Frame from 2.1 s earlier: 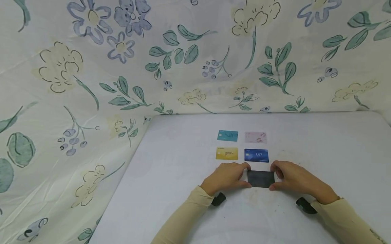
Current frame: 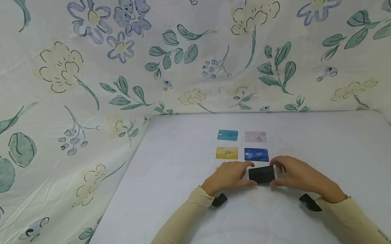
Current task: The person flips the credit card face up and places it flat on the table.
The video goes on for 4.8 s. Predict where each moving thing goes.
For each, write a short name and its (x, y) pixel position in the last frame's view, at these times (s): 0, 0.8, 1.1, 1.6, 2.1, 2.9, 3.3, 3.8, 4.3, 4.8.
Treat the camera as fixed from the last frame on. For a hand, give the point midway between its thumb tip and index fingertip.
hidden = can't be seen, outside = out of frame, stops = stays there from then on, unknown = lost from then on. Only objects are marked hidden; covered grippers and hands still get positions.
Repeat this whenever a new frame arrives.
right hand: (258, 175) (256, 174) (255, 173) (253, 172) (253, 173) (251, 173) (251, 174) (249, 178) (248, 179) (247, 174)

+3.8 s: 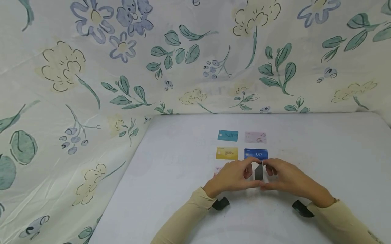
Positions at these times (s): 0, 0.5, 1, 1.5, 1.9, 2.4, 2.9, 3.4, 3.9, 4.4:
left hand: (250, 172) (252, 172) (250, 169) (245, 163) (242, 164) (240, 165) (239, 168) (238, 170) (237, 172) (237, 174)
right hand: (250, 178) (249, 179) (248, 174) (252, 172) (255, 171) (255, 171) (255, 173) (255, 174) (254, 176) (253, 177)

